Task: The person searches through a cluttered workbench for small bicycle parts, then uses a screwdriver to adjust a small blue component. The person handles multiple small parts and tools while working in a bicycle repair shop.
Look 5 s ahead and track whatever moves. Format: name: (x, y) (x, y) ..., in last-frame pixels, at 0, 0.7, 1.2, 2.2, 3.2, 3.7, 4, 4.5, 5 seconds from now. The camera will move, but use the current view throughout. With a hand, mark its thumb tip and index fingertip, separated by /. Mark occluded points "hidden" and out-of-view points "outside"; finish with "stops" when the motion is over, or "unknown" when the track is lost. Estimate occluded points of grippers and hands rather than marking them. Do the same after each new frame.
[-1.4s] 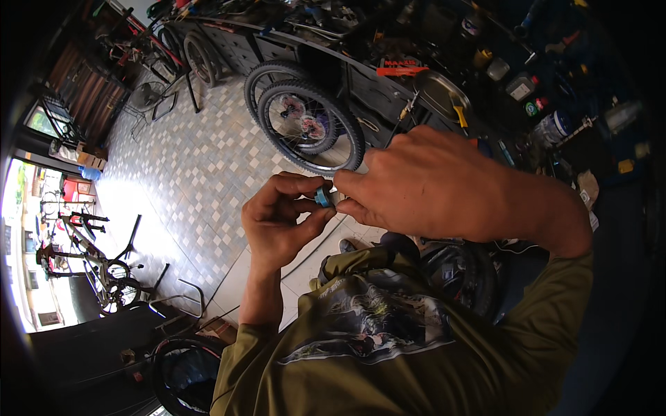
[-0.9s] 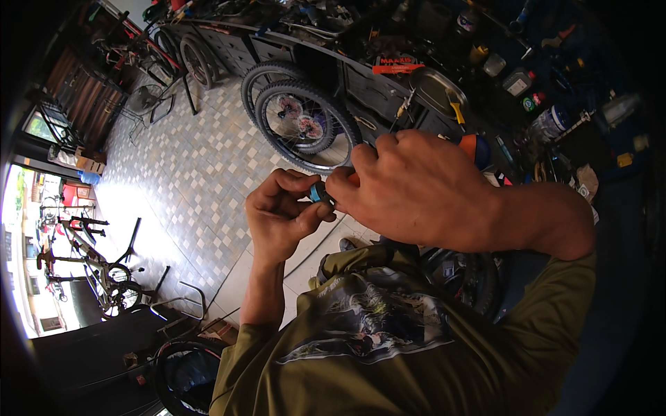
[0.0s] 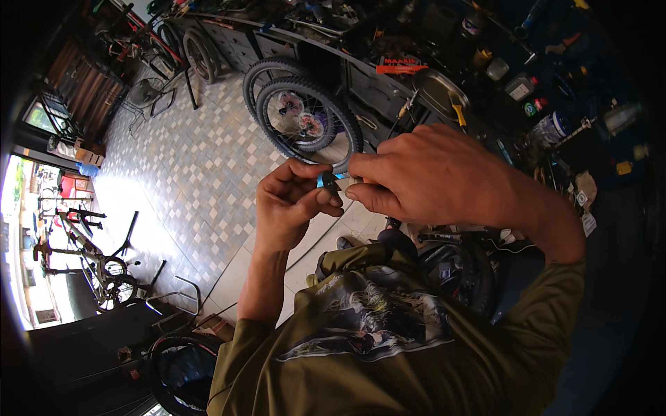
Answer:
small round blue component: (326, 182) (335, 195) (333, 193) (326, 172) (323, 175) (314, 165) (305, 164) (318, 176) (320, 178)
orange-handled utility knife: hidden (353, 196) (352, 196) (377, 164) (373, 165) (364, 167) (361, 159) (342, 176) (337, 176)
left hand: (325, 193)/(322, 170) (338, 210)/(327, 186) (337, 205)/(324, 185) (300, 161)/(332, 169) (313, 205)/(301, 165) (313, 187)/(297, 154) (310, 183)/(294, 148) (317, 192)/(310, 158) (318, 192)/(315, 163)
right hand: (363, 194)/(387, 179) (360, 205)/(385, 197) (367, 204)/(374, 185) (350, 199)/(346, 148) (331, 204)/(332, 159) (329, 187)/(334, 156) (341, 181)/(351, 148) (351, 184)/(370, 180) (346, 186)/(365, 178)

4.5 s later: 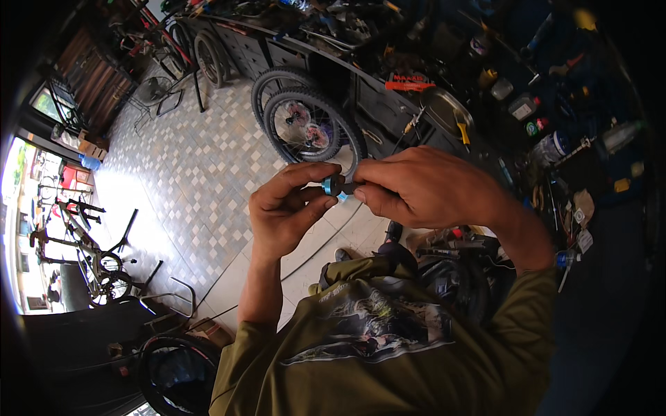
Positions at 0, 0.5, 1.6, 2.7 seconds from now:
small round blue component: (332, 186) (332, 188) (333, 175) (334, 203)
orange-handled utility knife: (356, 187) (350, 187) (415, 155) (383, 206)
left hand: (329, 201)/(325, 168) (330, 202)/(329, 173) (317, 171)/(338, 167) (325, 216)/(323, 168)
right hand: (365, 195)/(382, 192) (359, 197)/(375, 191) (376, 167)/(375, 148) (361, 226)/(339, 182)

